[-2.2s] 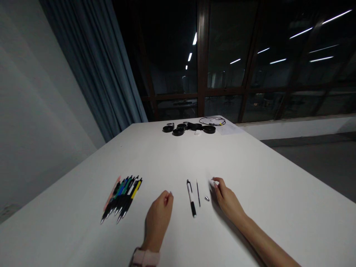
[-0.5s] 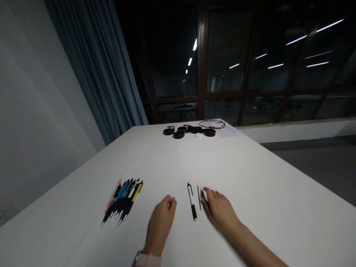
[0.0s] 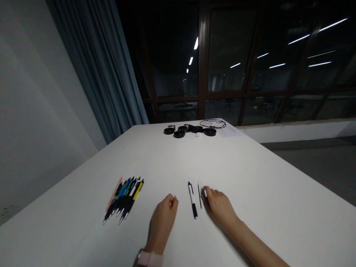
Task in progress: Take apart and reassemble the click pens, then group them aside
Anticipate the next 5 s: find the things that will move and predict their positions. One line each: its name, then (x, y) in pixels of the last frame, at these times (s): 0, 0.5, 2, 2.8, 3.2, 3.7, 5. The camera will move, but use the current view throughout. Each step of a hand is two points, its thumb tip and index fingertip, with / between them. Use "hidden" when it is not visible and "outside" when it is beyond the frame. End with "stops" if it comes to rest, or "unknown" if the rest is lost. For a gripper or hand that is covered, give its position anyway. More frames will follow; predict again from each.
white click pen with black grip: (192, 200) (192, 200) (190, 198) (175, 186) (167, 191) (168, 191) (164, 191)
thin ink refill: (200, 196) (200, 196) (200, 196) (200, 196) (200, 196) (199, 195) (188, 210)
left hand: (173, 199)/(173, 208) (175, 200)/(175, 209) (191, 202)/(189, 210) (181, 187)/(183, 195) (178, 187)/(179, 191) (175, 187)/(180, 195) (170, 186)/(173, 194)
right hand: (207, 196)/(204, 194) (206, 194)/(204, 193) (206, 190)/(202, 191) (207, 193)/(201, 190) (205, 191)/(201, 196) (194, 199)/(200, 201) (193, 219)/(194, 225)

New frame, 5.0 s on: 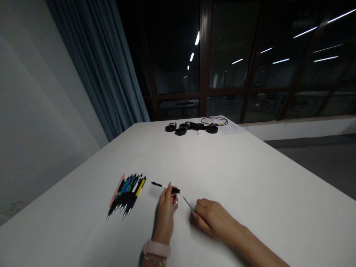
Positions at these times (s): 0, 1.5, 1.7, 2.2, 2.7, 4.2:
white click pen with black grip: (166, 187) (189, 197) (189, 198) (186, 197) (185, 197) (183, 195)
thin ink refill: (190, 206) hidden hidden (207, 191) (206, 190) (204, 185)
left hand: (172, 182)/(175, 191) (192, 187)/(197, 196) (190, 185)/(197, 198) (188, 183)/(194, 194) (188, 184)/(193, 197) (185, 184)/(193, 194)
right hand: (196, 215)/(196, 221) (207, 183)/(213, 195) (206, 184)/(212, 196) (213, 180)/(213, 194) (211, 184)/(212, 194) (212, 181)/(210, 182)

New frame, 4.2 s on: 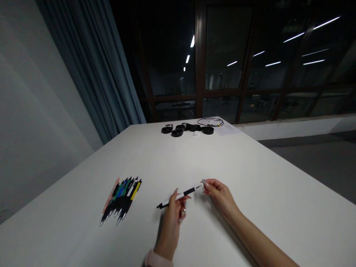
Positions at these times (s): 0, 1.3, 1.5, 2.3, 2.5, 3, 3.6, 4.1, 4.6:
silver cone pen tip: (203, 182) (200, 194) (201, 195) (202, 198) (202, 199) hidden hidden hidden (199, 197)
right hand: (205, 183)/(204, 183) (198, 189)/(201, 198) (198, 188)/(202, 202) (198, 192)/(201, 201) (198, 188)/(204, 208) (198, 189)/(202, 210) (197, 194)/(201, 210) (197, 191)/(203, 204) (198, 192)/(200, 208)

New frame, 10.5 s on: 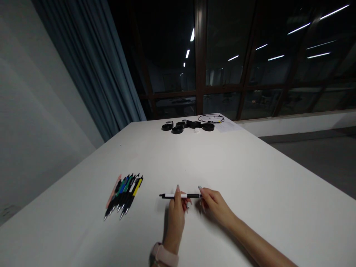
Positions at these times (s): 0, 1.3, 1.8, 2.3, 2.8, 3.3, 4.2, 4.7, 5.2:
white click pen with black grip: (180, 196) (180, 195) (180, 196) (181, 196) (179, 195) (179, 195) (182, 197) (225, 171) (236, 174)
left hand: (179, 185)/(187, 200) (179, 184)/(187, 200) (179, 184)/(187, 200) (180, 186)/(187, 200) (179, 185)/(185, 200) (178, 185)/(184, 198) (184, 188)/(184, 207) (173, 183)/(170, 201) (172, 183)/(168, 201)
right hand: (199, 189)/(202, 205) (198, 189)/(203, 212) (198, 189)/(201, 202) (198, 191)/(202, 205) (197, 196)/(199, 201) (195, 200)/(198, 206) (193, 207)/(195, 204) (230, 178)/(233, 180) (242, 181)/(247, 184)

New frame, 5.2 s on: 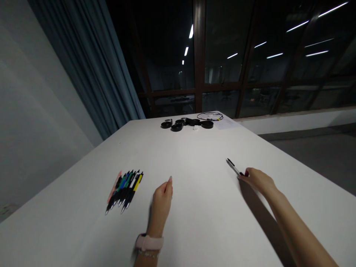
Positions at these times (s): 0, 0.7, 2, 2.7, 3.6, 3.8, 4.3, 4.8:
yellow click pen with black grip: (133, 192) (133, 192) (132, 188) (137, 191) (165, 175) (181, 182) (189, 192) (190, 192)
left hand: (172, 177)/(169, 195) (173, 179)/(170, 196) (146, 187)/(143, 184) (137, 191)/(135, 192) (172, 174)/(172, 185) (185, 180)/(185, 193) (190, 191)/(188, 201) (183, 187)/(184, 196)
right hand: (241, 176)/(245, 178) (240, 174)/(246, 180) (199, 195)/(202, 203) (199, 195)/(203, 203) (198, 190)/(201, 202) (196, 189)/(198, 205) (198, 194)/(199, 203) (191, 202)/(196, 206)

